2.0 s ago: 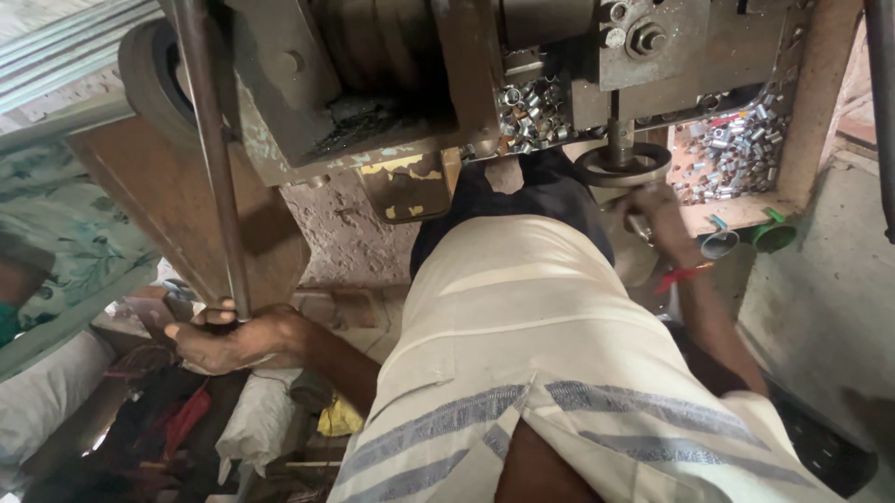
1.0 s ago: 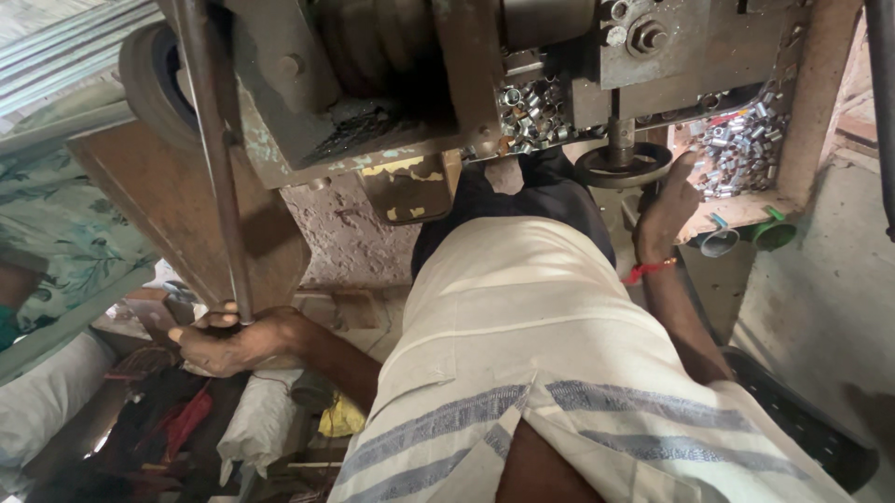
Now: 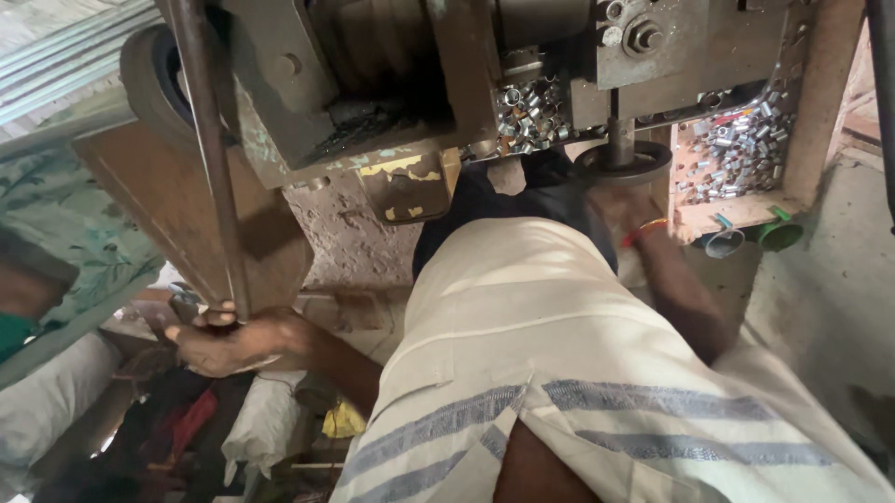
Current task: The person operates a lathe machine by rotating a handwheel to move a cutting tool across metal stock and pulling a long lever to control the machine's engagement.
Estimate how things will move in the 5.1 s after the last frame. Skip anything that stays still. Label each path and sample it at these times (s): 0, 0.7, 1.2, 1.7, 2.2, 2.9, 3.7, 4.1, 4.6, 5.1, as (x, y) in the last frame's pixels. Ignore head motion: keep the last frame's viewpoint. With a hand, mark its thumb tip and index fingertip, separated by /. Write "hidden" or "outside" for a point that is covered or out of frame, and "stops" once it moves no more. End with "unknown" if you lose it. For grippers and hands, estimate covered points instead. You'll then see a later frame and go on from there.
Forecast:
left hand: (197, 321)/(185, 323) (194, 326)/(173, 331) (211, 312)/(177, 332) (227, 309)/(175, 328) (207, 317)/(168, 323) (220, 315)/(172, 334) (196, 322)/(192, 327) (205, 332)/(210, 321) (229, 310)/(170, 333) (196, 325)/(177, 330)
right hand: (591, 191)/(584, 188) (658, 160)/(626, 172) (663, 163)/(640, 190) (616, 203)/(609, 202) (591, 195)/(584, 196) (673, 162)/(631, 166) (616, 170)/(621, 180) (602, 177)/(599, 171) (635, 174)/(626, 182) (672, 162)/(631, 165)

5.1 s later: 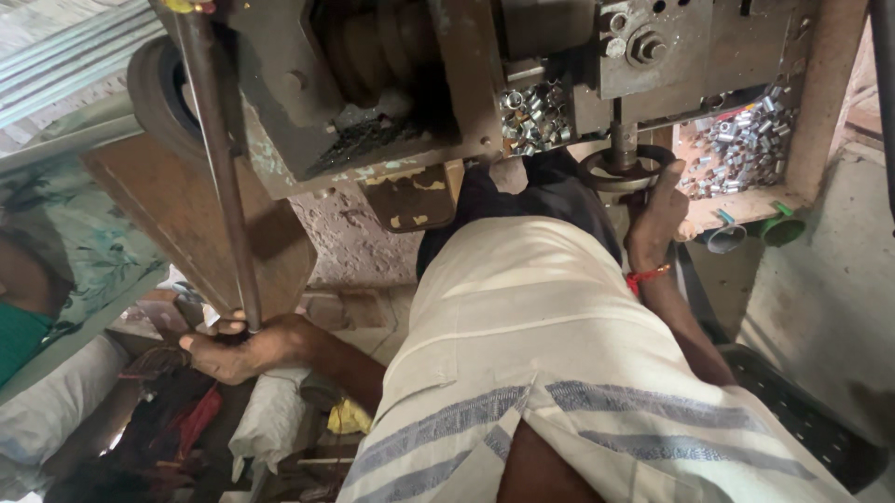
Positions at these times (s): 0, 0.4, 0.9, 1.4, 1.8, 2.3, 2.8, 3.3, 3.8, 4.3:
left hand: (206, 328)/(186, 334) (225, 323)/(184, 343) (225, 311)/(180, 339) (234, 307)/(196, 339) (215, 328)/(174, 338) (213, 323)/(179, 338) (216, 321)/(182, 334) (234, 310)/(195, 342) (199, 346)/(208, 321) (208, 331)/(184, 331)
right hand: (679, 163)/(638, 166) (698, 158)/(660, 190) (639, 189)/(642, 189) (607, 190)/(599, 185) (611, 177)/(605, 172) (674, 185)/(682, 171) (601, 177)/(598, 191) (595, 185)/(591, 187) (640, 188)/(627, 196) (677, 165)/(638, 177)

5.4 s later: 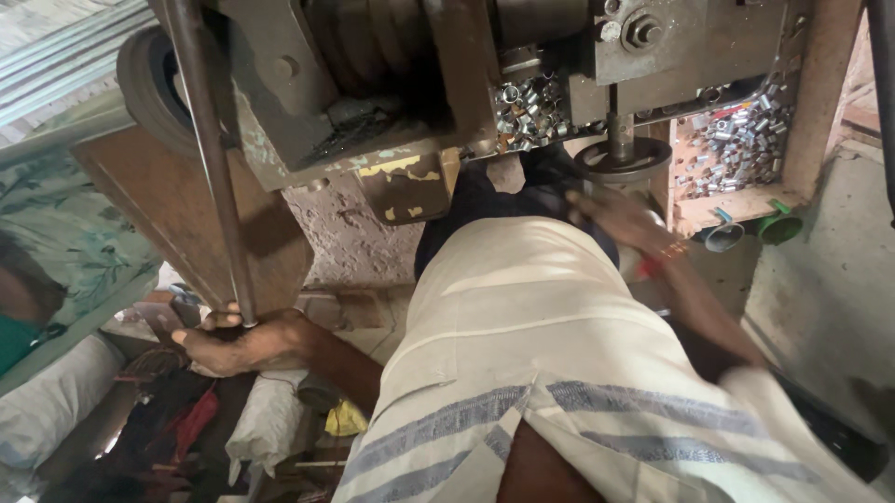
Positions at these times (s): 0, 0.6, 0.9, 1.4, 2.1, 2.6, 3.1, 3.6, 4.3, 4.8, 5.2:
left hand: (230, 303)/(186, 338) (209, 325)/(187, 327) (216, 322)/(174, 330) (205, 323)/(189, 326) (215, 318)/(189, 328) (212, 320)/(174, 331) (219, 331)/(196, 323) (201, 336)/(203, 329) (210, 306)/(172, 336) (236, 312)/(182, 335) (209, 327)/(211, 328)
right hand: (608, 193)/(599, 197) (642, 176)/(629, 176) (598, 185)/(598, 191) (702, 152)/(658, 172) (624, 195)/(617, 190) (601, 189)/(591, 183) (623, 172)/(611, 179) (692, 160)/(685, 162) (601, 189)/(600, 186) (617, 194)/(605, 192) (611, 171)/(604, 189)

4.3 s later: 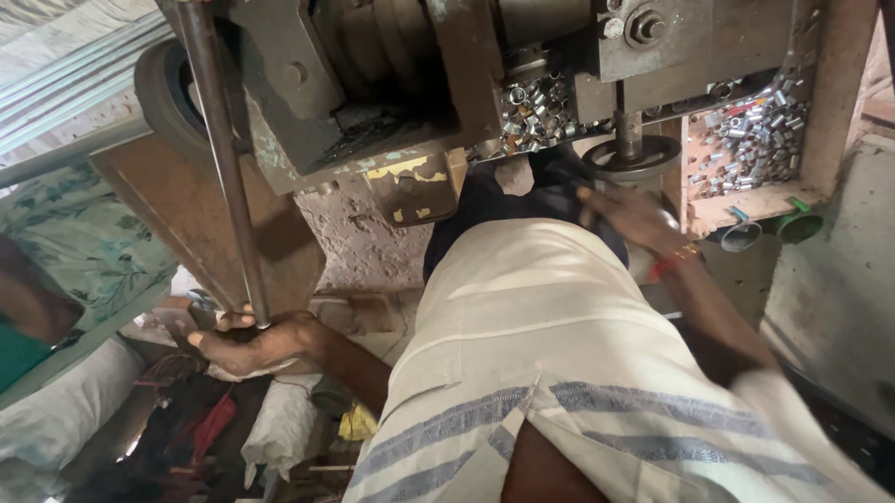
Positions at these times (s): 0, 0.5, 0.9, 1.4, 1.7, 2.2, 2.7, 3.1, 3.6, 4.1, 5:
left hand: (223, 309)/(187, 338) (247, 314)/(196, 336) (222, 329)/(225, 331) (213, 343)/(244, 334) (209, 340)/(234, 323) (241, 303)/(203, 341) (231, 324)/(206, 335) (229, 331)/(204, 333) (224, 334)/(201, 330) (234, 306)/(191, 337) (229, 319)/(183, 333)
right hand: (609, 190)/(608, 188) (625, 196)/(613, 194) (619, 172)/(612, 190) (721, 153)/(673, 171) (615, 174)/(613, 178) (596, 186)/(595, 179) (641, 181)/(630, 181) (652, 163)/(627, 182) (714, 148)/(667, 169) (646, 171)/(639, 169) (621, 172)/(620, 165)

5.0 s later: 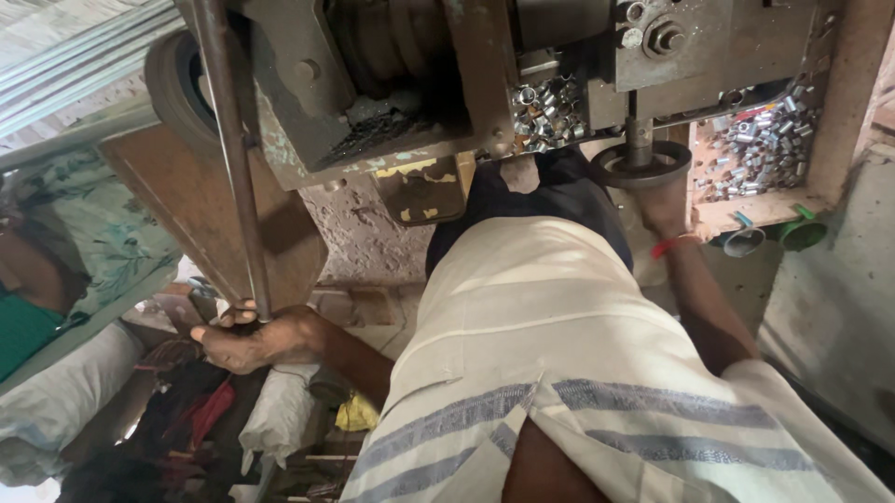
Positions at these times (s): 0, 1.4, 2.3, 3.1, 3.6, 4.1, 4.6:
left hand: (231, 315)/(185, 327) (209, 331)/(220, 318) (248, 322)/(204, 335) (242, 308)/(205, 334) (226, 334)/(205, 314) (223, 332)/(224, 324) (240, 318)/(211, 331)
right hand: (627, 173)/(626, 165) (640, 199)/(632, 188) (620, 195)/(617, 192) (660, 170)/(639, 184) (619, 210)/(606, 193) (625, 195)/(616, 205) (669, 173)/(643, 185)

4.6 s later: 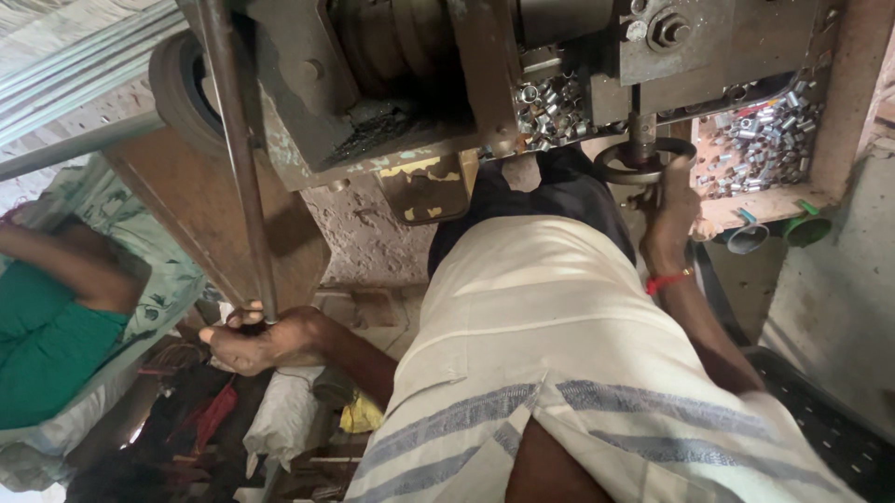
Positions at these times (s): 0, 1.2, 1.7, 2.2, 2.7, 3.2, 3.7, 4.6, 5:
round metal handwheel: (645, 161) (641, 155) (643, 158) (644, 157) (644, 153) (638, 164) (613, 155) (584, 160) (584, 160)
long steel lever: (243, 155) (238, 155) (241, 160) (244, 159) (240, 157) (238, 159) (228, 174) (227, 178) (227, 160)
left hand: (238, 316)/(210, 329) (242, 303)/(206, 330) (239, 304)/(195, 330) (246, 318)/(201, 326) (230, 314)/(196, 326) (202, 326)/(221, 316) (230, 321)/(231, 309) (266, 271)/(299, 263) (267, 268)/(305, 262)
right hand: (665, 168)/(639, 180) (624, 193)/(616, 185) (641, 202)/(631, 192) (681, 158)/(652, 160) (700, 152)/(674, 176) (639, 197)/(630, 199) (584, 192)/(583, 196) outside outside

